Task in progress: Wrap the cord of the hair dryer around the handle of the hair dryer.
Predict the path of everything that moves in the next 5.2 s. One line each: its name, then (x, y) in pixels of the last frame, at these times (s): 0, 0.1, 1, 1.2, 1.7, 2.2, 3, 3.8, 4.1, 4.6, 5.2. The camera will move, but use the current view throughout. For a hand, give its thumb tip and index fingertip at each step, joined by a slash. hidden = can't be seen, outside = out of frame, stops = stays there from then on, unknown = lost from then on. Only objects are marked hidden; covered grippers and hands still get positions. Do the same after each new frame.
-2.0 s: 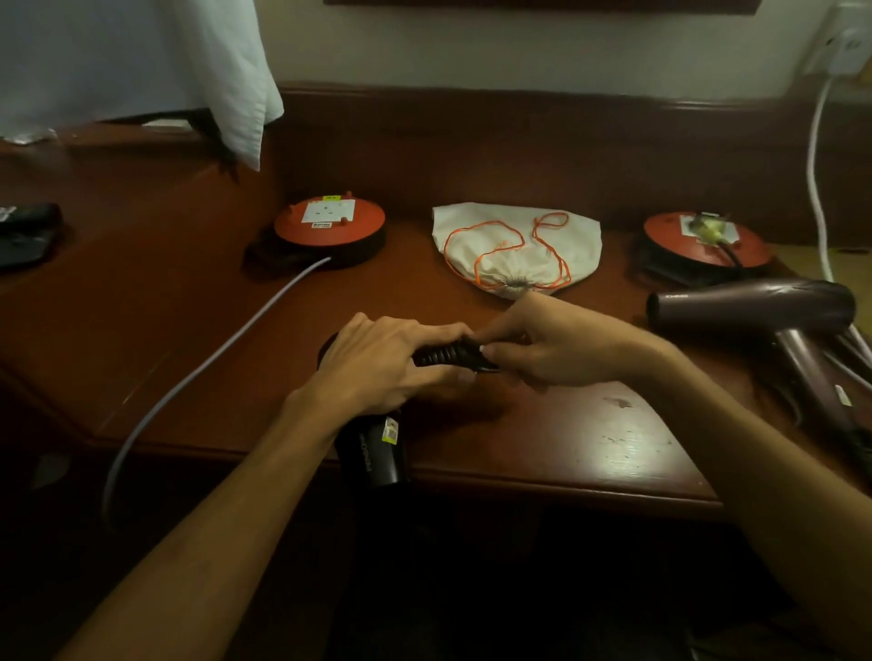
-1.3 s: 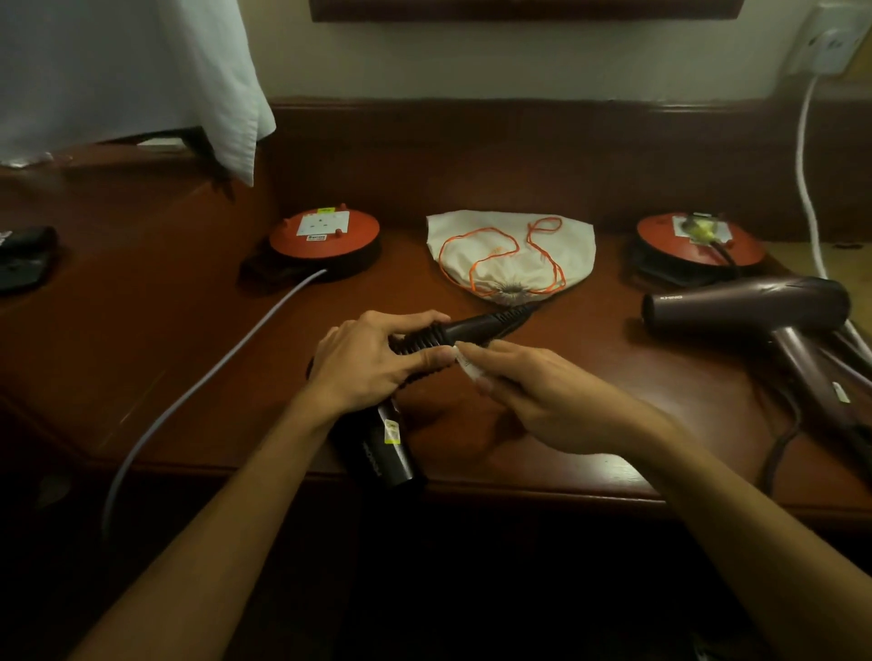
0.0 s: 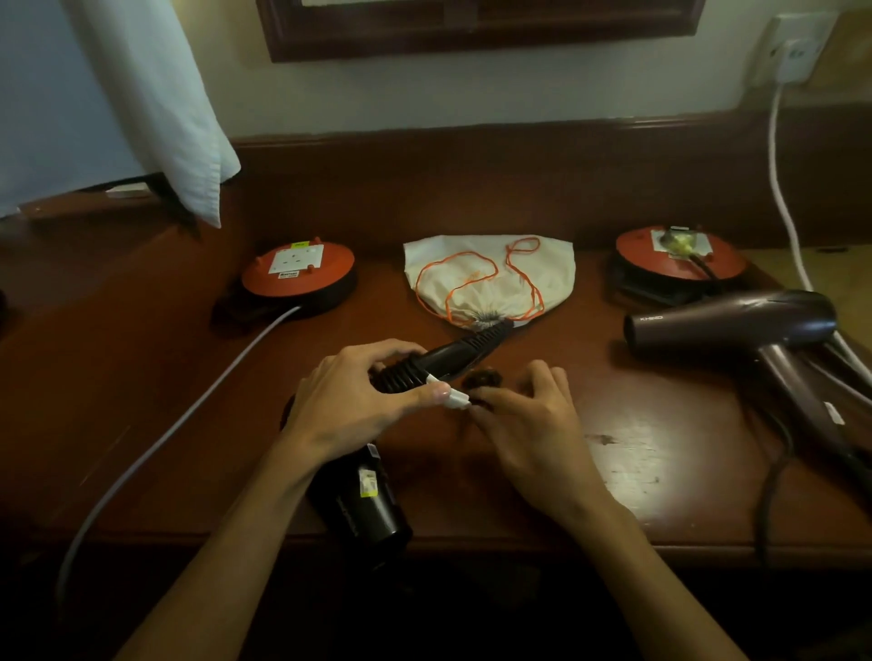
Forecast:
black hair dryer: (365, 436) (362, 437) (365, 429) (367, 428) (367, 424) (367, 420) (377, 422) (378, 400) (344, 384) (368, 357) (343, 341)
left hand: (452, 386)/(431, 352) (446, 384)/(428, 348) (444, 373)/(428, 348) (443, 369)/(430, 354) (436, 355)/(424, 337) (433, 360)/(422, 334) (433, 359)/(427, 341) (381, 391)/(360, 340) (335, 396)/(263, 358) (334, 349)/(326, 306) (316, 319)/(320, 284)
right hand: (477, 406)/(472, 390) (497, 384)/(495, 376) (473, 358)/(491, 342) (477, 359)/(500, 337) (477, 362)/(481, 332) (479, 374)/(462, 333) (481, 362)/(466, 341) (444, 425)/(454, 364) (434, 410)/(428, 380) (351, 413)/(359, 349) (308, 362)/(326, 319)

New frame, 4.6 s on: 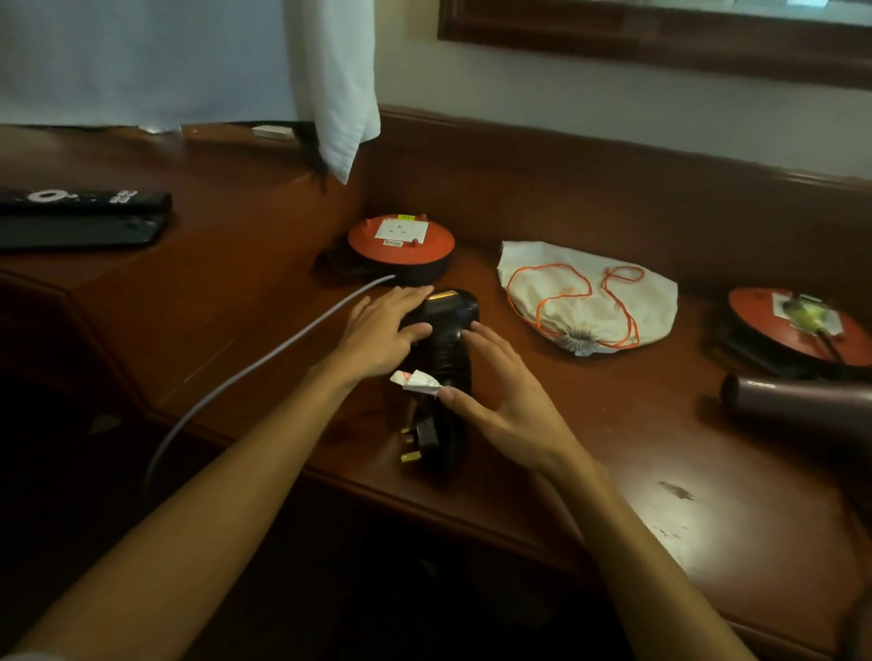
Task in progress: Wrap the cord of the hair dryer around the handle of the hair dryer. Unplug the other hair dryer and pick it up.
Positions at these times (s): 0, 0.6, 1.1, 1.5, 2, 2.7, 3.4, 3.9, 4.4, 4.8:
black hair dryer: (439, 341) (416, 318) (433, 314) (411, 309) stops
left hand: (427, 324)/(428, 282) (414, 292)/(425, 259) (441, 262)/(448, 228) (575, 409)/(581, 388) (691, 456)/(687, 437) (819, 317)/(807, 292) (794, 333)/(784, 298) (795, 331)/(760, 287) (724, 297)/(736, 282) (699, 283)/(733, 274)
right hand: (442, 388)/(460, 331) (405, 330)/(427, 294) (499, 327)/(503, 314) (623, 421)/(628, 396) (722, 457)/(733, 432) outside/(863, 310) (841, 285)/(827, 300) (787, 301)/(821, 304) (775, 295)/(796, 275) (721, 351)/(717, 311)

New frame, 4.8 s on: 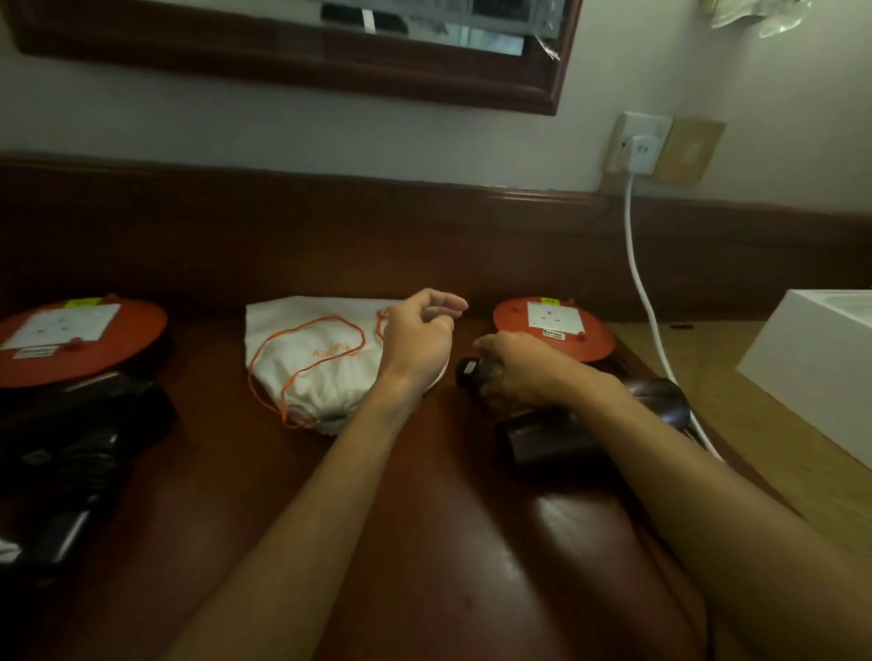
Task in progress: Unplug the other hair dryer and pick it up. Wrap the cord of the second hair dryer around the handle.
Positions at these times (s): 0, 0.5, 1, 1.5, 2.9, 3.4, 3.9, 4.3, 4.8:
purple-brown hair dryer: (606, 425) (621, 432) (553, 460) (413, 535) (364, 489) (398, 491) (410, 494) (404, 502) (377, 575)
left hand: (440, 323)/(465, 307) (537, 469)/(533, 419) (488, 558)/(469, 505) (472, 606)/(484, 453) (442, 448)/(394, 403) (418, 469)/(406, 394) (426, 488)/(404, 387) (429, 484)/(424, 399) (413, 593)/(427, 454)
right hand: (485, 387)/(475, 342) (680, 532)/(694, 487) (678, 584)/(698, 568) (557, 534)/(564, 515) (443, 619)/(425, 526) (425, 542)/(407, 500) (444, 531)/(422, 505) (454, 562)/(458, 551) (517, 524)/(521, 519)

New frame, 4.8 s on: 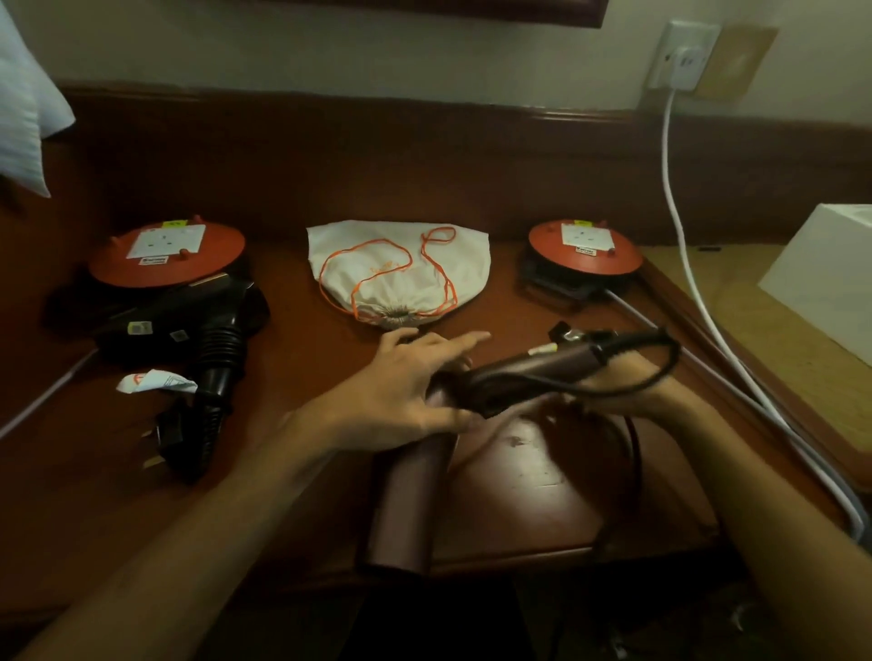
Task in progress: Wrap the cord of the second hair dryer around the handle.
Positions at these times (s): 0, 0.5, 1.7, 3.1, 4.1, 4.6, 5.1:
purple-brown hair dryer: (439, 429) (440, 444) (423, 417) (418, 437) (412, 410) (409, 424) (407, 446)
left hand: (478, 418)/(485, 328) (495, 440)/(514, 362) (474, 410)/(464, 362) (483, 437)/(494, 388) (462, 395)/(482, 338) (457, 416)/(478, 356) (491, 426)/(489, 379)
right hand: (551, 392)/(555, 390) (513, 383)/(526, 404) (519, 461)/(491, 434) (513, 375)/(487, 391) (512, 437)/(478, 382) (495, 413)/(510, 423) (514, 391)/(511, 396)

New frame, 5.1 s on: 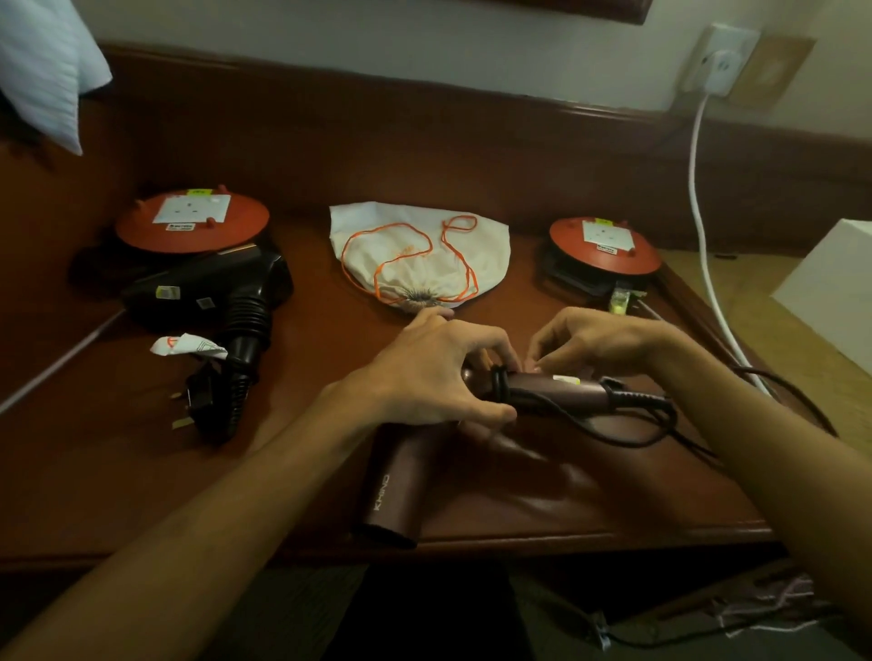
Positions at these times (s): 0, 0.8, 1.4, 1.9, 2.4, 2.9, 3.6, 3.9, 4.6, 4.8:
purple-brown hair dryer: (429, 425) (439, 422) (407, 391) (413, 390) (411, 428) (414, 422) (411, 408) (410, 398) (403, 397) (405, 418)
left hand: (516, 410)/(515, 365) (530, 402)/(529, 356) (500, 351)/(480, 329) (473, 366)/(478, 334) (518, 429)/(519, 348) (513, 383)/(510, 351) (508, 360)/(505, 356) (495, 341)/(491, 339) (481, 366)/(485, 338) (505, 398)/(499, 362)
right hand: (535, 379)/(531, 385) (529, 359)/(523, 332) (522, 422)/(485, 376) (497, 395)/(503, 405) (505, 349)/(509, 357) (502, 345)/(499, 330) (536, 425)/(495, 382) (528, 421)/(504, 370) (508, 396)/(536, 436) (520, 405)/(515, 411)

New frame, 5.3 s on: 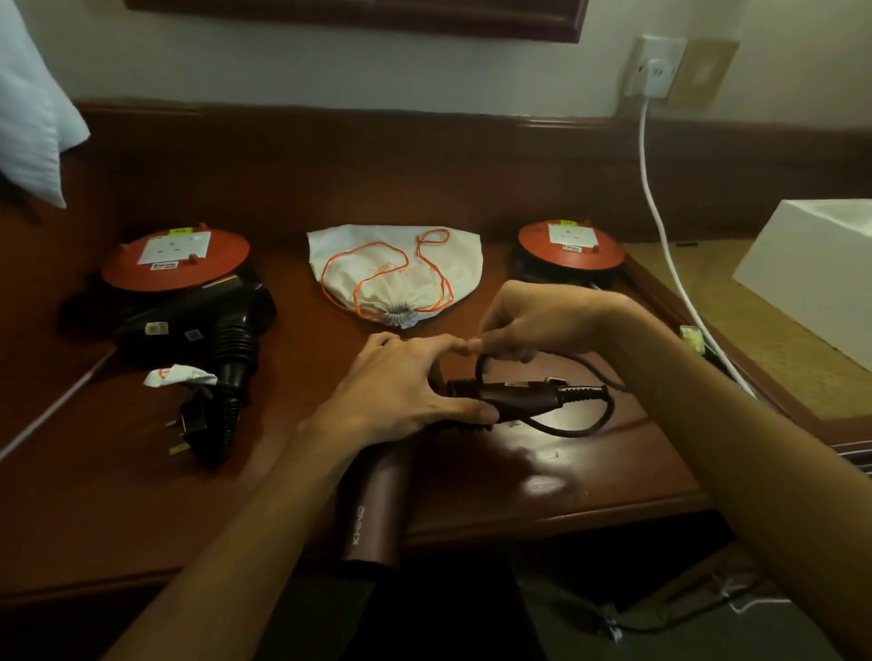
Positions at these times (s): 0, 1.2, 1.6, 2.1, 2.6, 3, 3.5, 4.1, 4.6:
purple-brown hair dryer: (402, 439) (380, 431) (373, 427) (373, 423) (376, 424) (374, 449) (374, 474) (366, 469) (355, 467)
left hand: (499, 412)/(478, 343) (464, 394)/(453, 352) (450, 385)/(444, 349) (440, 381)/(437, 342) (449, 384)/(446, 350) (466, 418)/(464, 381) (482, 448)/(455, 389) (477, 420)/(471, 395) (473, 411)/(471, 390)
right hand: (466, 344)/(488, 370) (500, 427)/(487, 415) (488, 404)/(471, 394) (492, 405)/(497, 416) (506, 436)/(526, 468) (500, 416)/(517, 421) (479, 407)/(488, 411) (485, 419)/(477, 417) (498, 460)/(477, 423)

